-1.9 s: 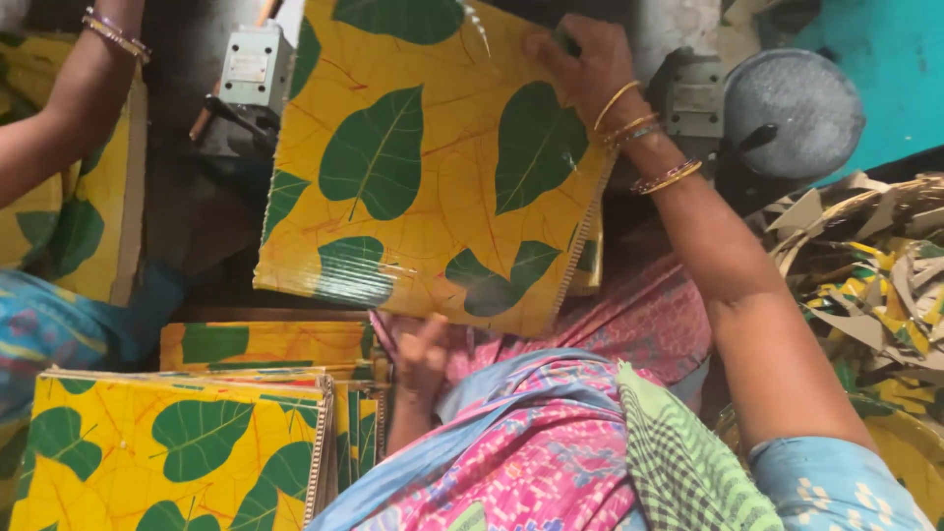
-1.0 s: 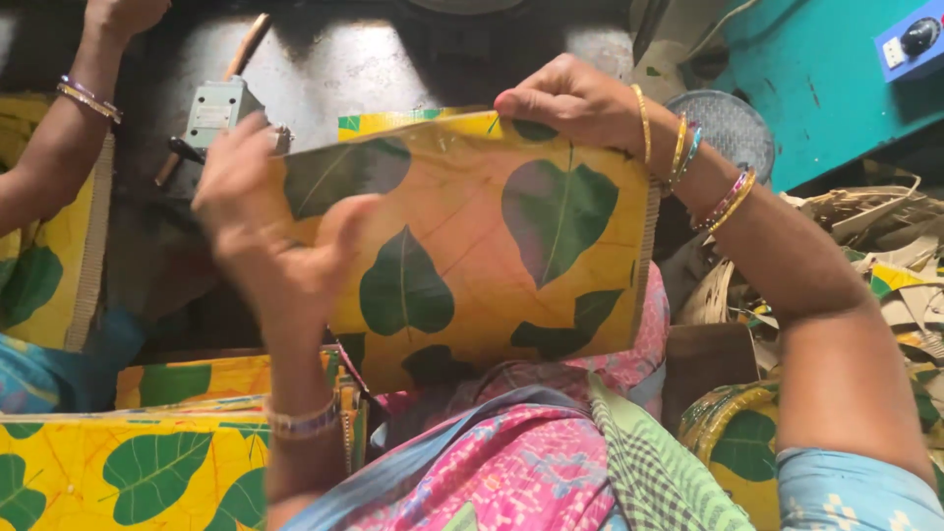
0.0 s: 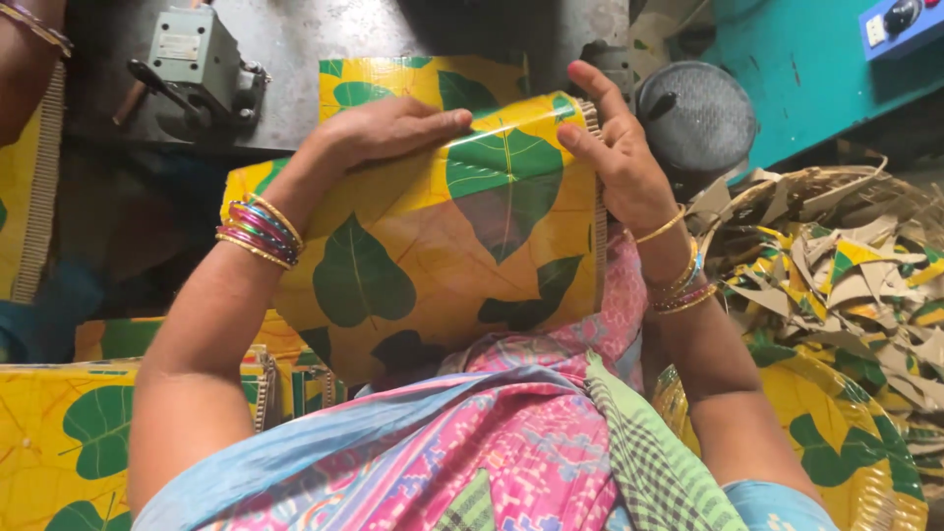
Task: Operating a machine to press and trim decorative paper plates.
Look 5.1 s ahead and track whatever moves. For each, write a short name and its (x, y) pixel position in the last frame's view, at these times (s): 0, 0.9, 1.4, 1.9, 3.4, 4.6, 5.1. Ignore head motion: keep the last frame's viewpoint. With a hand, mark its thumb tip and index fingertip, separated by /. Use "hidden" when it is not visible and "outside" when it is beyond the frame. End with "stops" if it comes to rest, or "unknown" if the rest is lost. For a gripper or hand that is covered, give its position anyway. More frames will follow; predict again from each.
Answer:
yellow leaf-print sheet: (435, 243) (435, 66) outside outside outside outside outside
black valve lever: (659, 106) hidden hidden hidden (608, 119) (594, 124) (596, 124)
left hand: (461, 119)/(438, 146) (301, 12)/(304, 28) outside outside (369, 25)/(354, 24) outside outside
right hand: (563, 140)/(575, 69) (572, 52)/(585, 19) outside outside (612, 105)/(612, 105) (601, 133)/(593, 148) (603, 131)/(594, 145)

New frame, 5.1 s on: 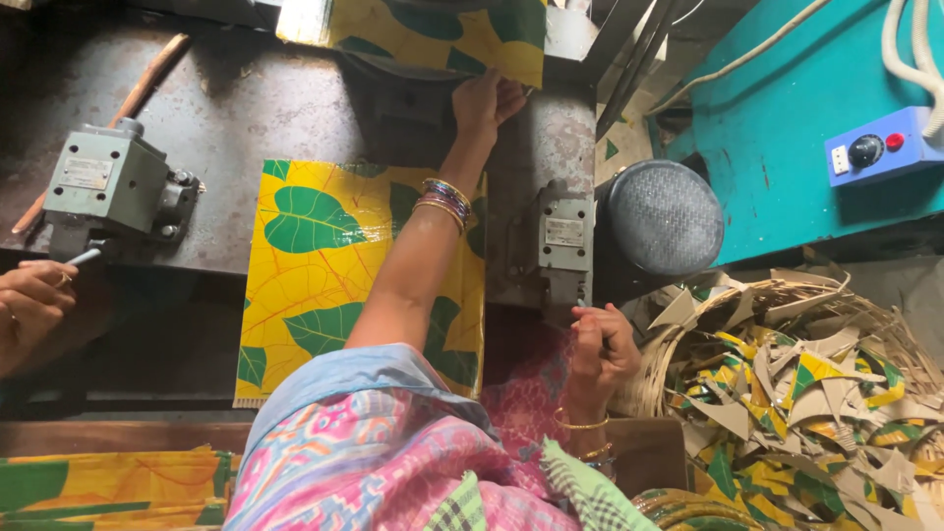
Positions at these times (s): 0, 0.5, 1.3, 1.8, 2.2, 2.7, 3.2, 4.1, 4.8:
yellow leaf-print sheet: (416, 27) (388, 137) stops
yellow leaf-print sheet: (357, 280) (357, 280) (357, 280) (357, 280) (357, 280) (357, 280) (357, 280) (402, 284) (399, 306)
black valve lever: (584, 310) (577, 335) (552, 354) (549, 353) (549, 351) (564, 303) (603, 318) (603, 318) (640, 233)
left hand: (496, 64)/(504, 77) (478, 229)/(478, 251) (408, 338)/(413, 351) (403, 347)/(406, 361) (399, 346)/(401, 357) (397, 342)/(399, 354) (383, 328)/(385, 332) (306, 355)/(287, 326) (408, 219)/(408, 213)
right hand: (592, 317)/(582, 329) (588, 321)/(577, 331) (578, 324)/(569, 334) (579, 323)/(570, 332) (580, 324)/(571, 334) (584, 249)/(579, 266) (668, 325)/(669, 318) (589, 244)/(635, 216) (602, 180)/(616, 186)

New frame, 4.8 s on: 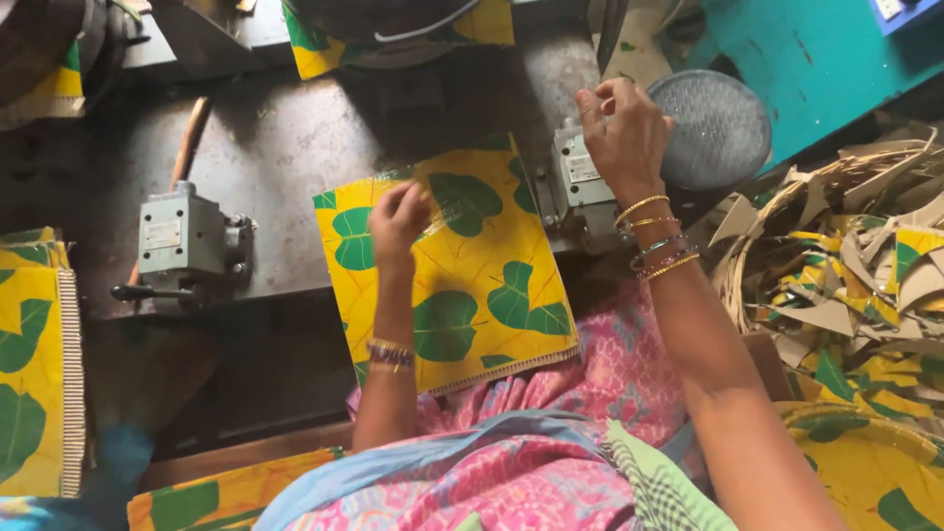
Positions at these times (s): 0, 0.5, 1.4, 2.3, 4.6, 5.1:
leaf-print paper offcut: hidden hidden (287, 308) (123, 411) hidden (923, 380)
round leaf-print paper plate: hidden hidden (381, 56) (358, 12) outside outside
black valve lever: (612, 125) (593, 120) (571, 141) hidden (652, 232) (652, 232)
left hand: (414, 190)/(414, 186) (499, 45)/(502, 66) (226, 394)/(207, 377) outside unknown
right hand: (579, 94)/(597, 97) (571, 99)/(583, 110) (550, 113)/(566, 118) (352, 78)/(355, 25) outside (851, 491)/(790, 463)

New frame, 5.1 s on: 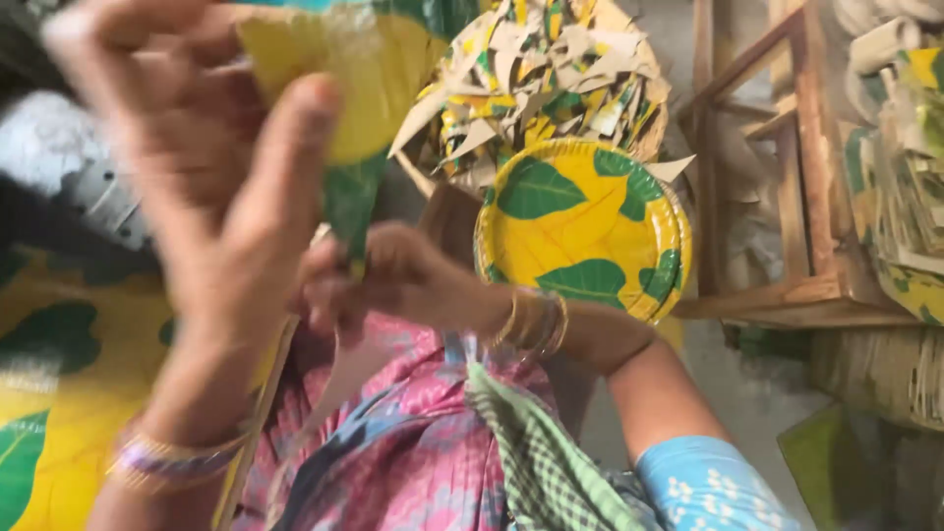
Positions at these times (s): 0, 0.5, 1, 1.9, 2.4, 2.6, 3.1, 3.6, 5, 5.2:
yellow leaf-print sheet: (81, 391) (99, 375) (116, 360) (30, 386) outside outside outside outside outside outside
right hand: (353, 273)/(338, 279) (653, 23)/(655, 12) (262, 294)/(250, 263) (112, 241)/(29, 170) (86, 276)/(28, 211) (63, 271)/(41, 199) outside outside outside outside

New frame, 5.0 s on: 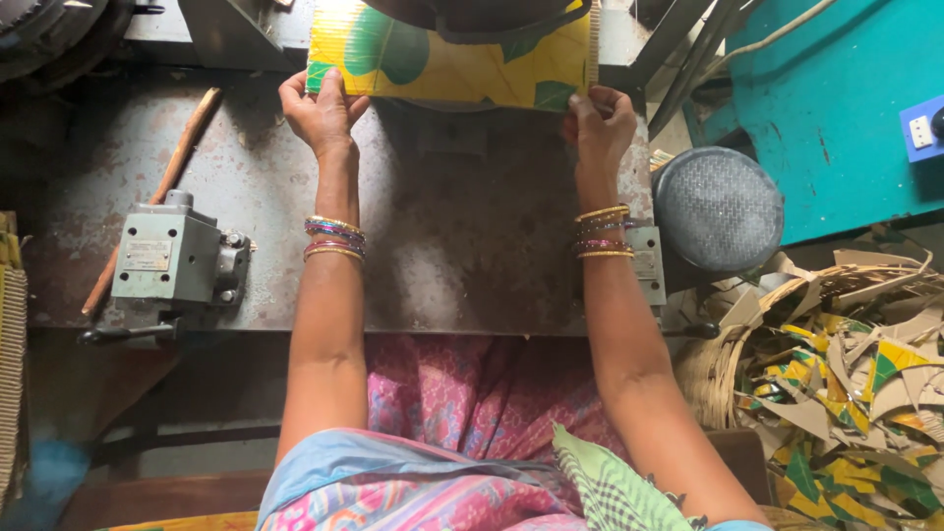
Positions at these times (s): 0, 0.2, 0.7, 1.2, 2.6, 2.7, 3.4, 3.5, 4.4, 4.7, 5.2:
yellow leaf-print sheet: (450, 52) (452, 49) (462, 23) (460, 38) (483, 73) stops
black valve lever: (693, 330) (688, 319) (675, 290) (672, 298) (677, 333) (676, 336) (685, 333) (686, 335) (691, 336) (692, 340) (703, 336)
left hand: (330, 66)/(311, 70) (322, 69)/(298, 73) (308, 85)/(295, 95) (321, 73)/(312, 68) (305, 109)/(291, 111) (306, 149)/(294, 148) (455, 379)/(450, 373) stops
right hand: (577, 95)/(592, 90) (578, 111)/(611, 90) (690, 289)/(696, 269) (699, 300)/(682, 313) (712, 381)/(697, 380) (710, 380)/(698, 376) (722, 383)/(713, 376) (724, 384)/(713, 378) (720, 375)/(708, 368) (719, 374)/(708, 366) (722, 348)/(714, 340)

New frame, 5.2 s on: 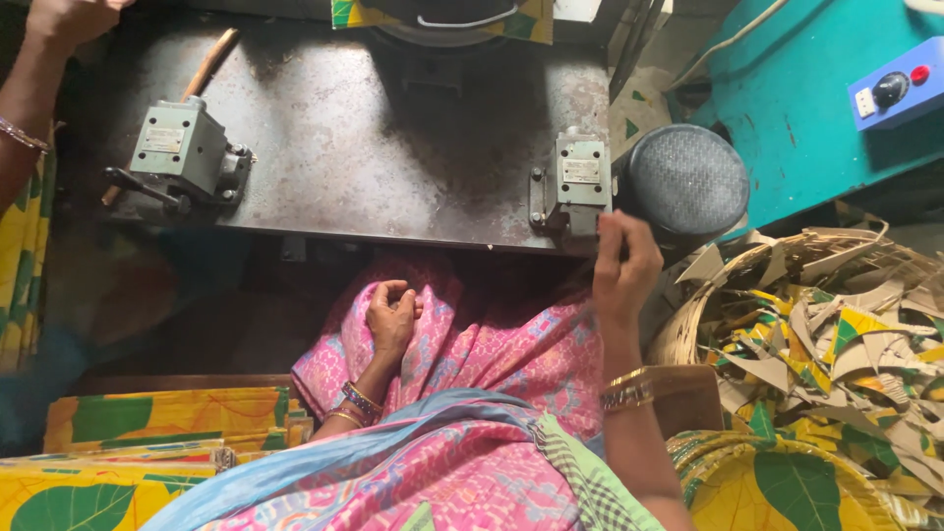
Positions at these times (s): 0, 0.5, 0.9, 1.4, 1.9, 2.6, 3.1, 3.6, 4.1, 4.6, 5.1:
leaf-print paper offcut: hidden hidden hidden hidden hidden hidden (494, 101) (360, 242) hidden hidden hidden
round leaf-print paper plate: hidden hidden hidden hidden hidden hidden outside outside outside outside (397, 198)
black valve lever: (606, 221) (620, 223) (632, 224) (591, 199) (594, 148) (611, 150) (603, 154) (608, 151) (597, 155) (603, 173) (617, 179)
left hand: (411, 290)/(406, 284) (399, 277)/(383, 269) (321, 205)/(322, 239) (310, 216)/(321, 249) (306, 208)/(307, 235) (511, 86)/(511, 96) (476, 118)/(483, 121) (340, 200)/(325, 202) (766, 158)/(805, 81) (477, 77)/(458, 45) (334, 281)/(343, 266)
right hand: (612, 217)/(609, 216) (633, 179)/(640, 171) (531, 176)/(530, 166) (580, 169)/(599, 157) (580, 113)/(588, 118) (597, 118)/(600, 126) (591, 124)/(594, 131) (597, 129)/(602, 135) (589, 139)/(597, 141) (587, 141)/(591, 145) (573, 176)/(606, 145)

